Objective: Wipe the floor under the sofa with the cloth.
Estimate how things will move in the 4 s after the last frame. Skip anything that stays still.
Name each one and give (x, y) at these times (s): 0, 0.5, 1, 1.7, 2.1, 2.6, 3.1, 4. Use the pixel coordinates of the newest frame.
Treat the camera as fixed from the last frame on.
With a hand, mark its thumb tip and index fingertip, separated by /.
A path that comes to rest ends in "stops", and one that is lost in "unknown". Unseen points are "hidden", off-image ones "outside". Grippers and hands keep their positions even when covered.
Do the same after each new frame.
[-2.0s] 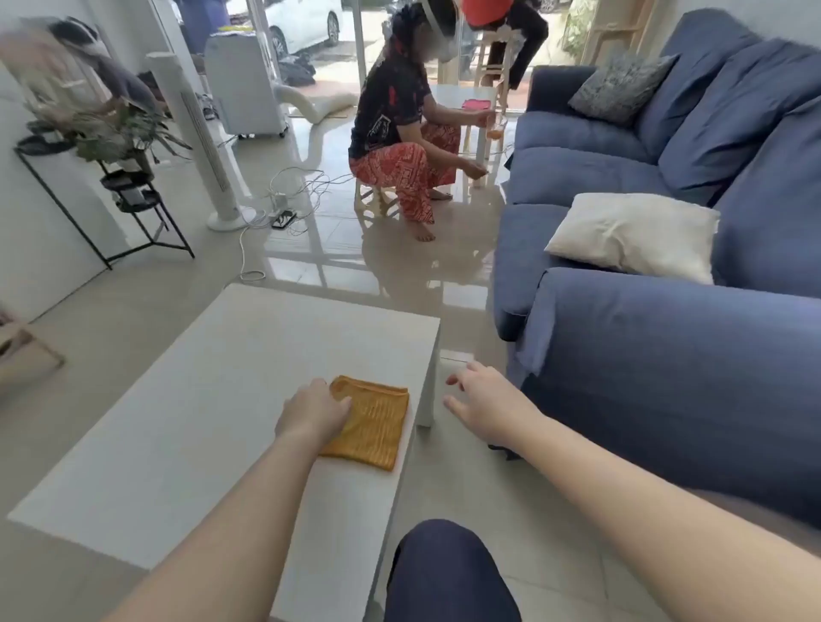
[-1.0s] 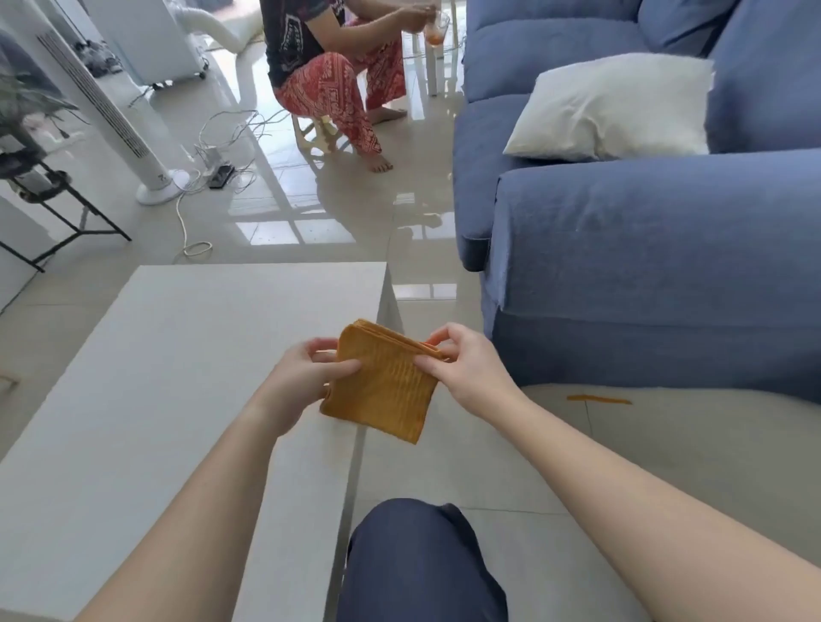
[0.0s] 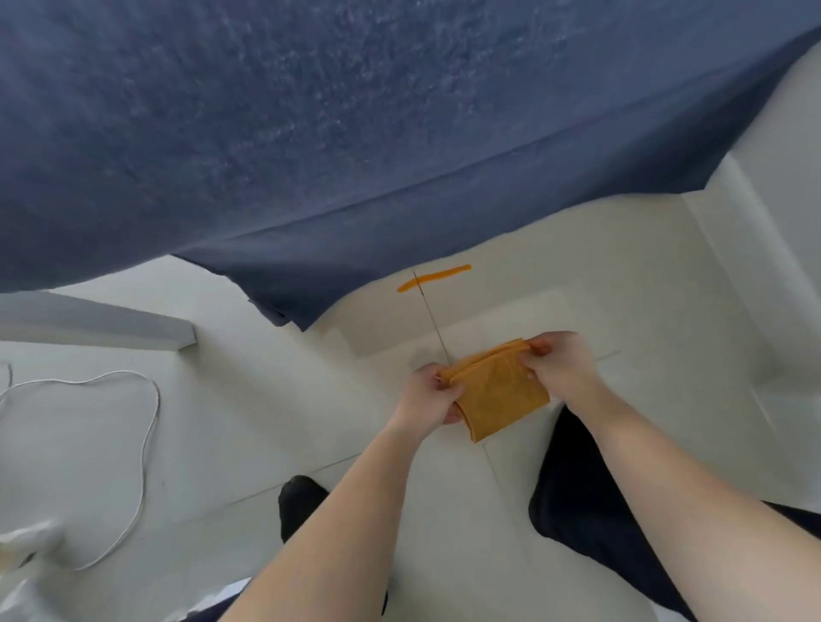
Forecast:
folded orange cloth: (495, 389) (473, 355) (506, 327) (485, 287) (477, 287) (466, 296) stops
left hand: (460, 388)/(456, 390) (387, 365)/(349, 331) (401, 384)/(343, 338) (402, 389)/(341, 348) (393, 401)/(334, 353) stops
right hand: (523, 358)/(519, 353) (467, 338)/(497, 324) (473, 303)/(507, 288) (438, 277)/(465, 253) (431, 278)/(455, 254) (422, 296)/(441, 268) (429, 310)/(448, 278) (430, 305)/(447, 273)

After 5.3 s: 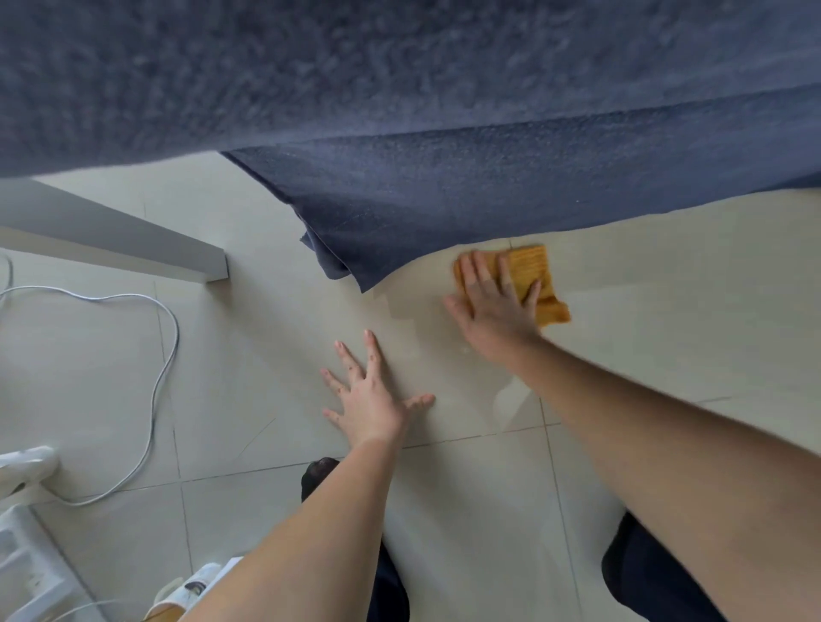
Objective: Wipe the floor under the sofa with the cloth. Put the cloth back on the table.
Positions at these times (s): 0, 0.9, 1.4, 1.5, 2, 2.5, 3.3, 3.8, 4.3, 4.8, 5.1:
folded orange cloth: (511, 287) (550, 373) (470, 301) (486, 280) (550, 400) (592, 286) (509, 391) (516, 398) (565, 383) outside hidden
left hand: (433, 394)/(364, 330) (434, 396)/(364, 331) (431, 396)/(363, 332) (432, 395)/(363, 331) (433, 397)/(364, 332) (434, 394)/(365, 330) (460, 361)/(441, 349) (474, 385)/(470, 369) (514, 419)/(502, 432) unknown
right hand: (451, 292)/(467, 259) (505, 394)/(505, 352) (424, 313)/(416, 278) (448, 270)/(443, 243) (524, 414)/(520, 373) (549, 263)/(565, 234) (535, 339)/(530, 324) (537, 356)/(530, 344) (635, 393)/(631, 391) unknown

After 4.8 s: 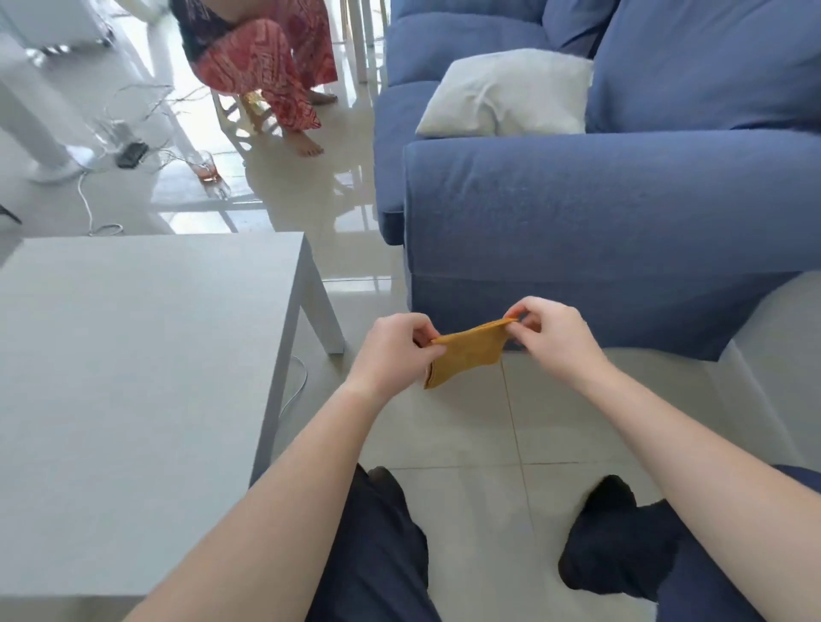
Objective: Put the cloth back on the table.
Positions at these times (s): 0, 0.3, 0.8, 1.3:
folded orange cloth: (467, 350) (369, 346) (242, 362) (207, 372)
left hand: (440, 347)/(437, 350) (337, 352)/(332, 356) (196, 379)/(192, 383) (159, 400)/(146, 381)
right hand: (511, 325)/(508, 326) (402, 301)/(396, 300) (238, 307)/(232, 306) (177, 346)/(167, 321)

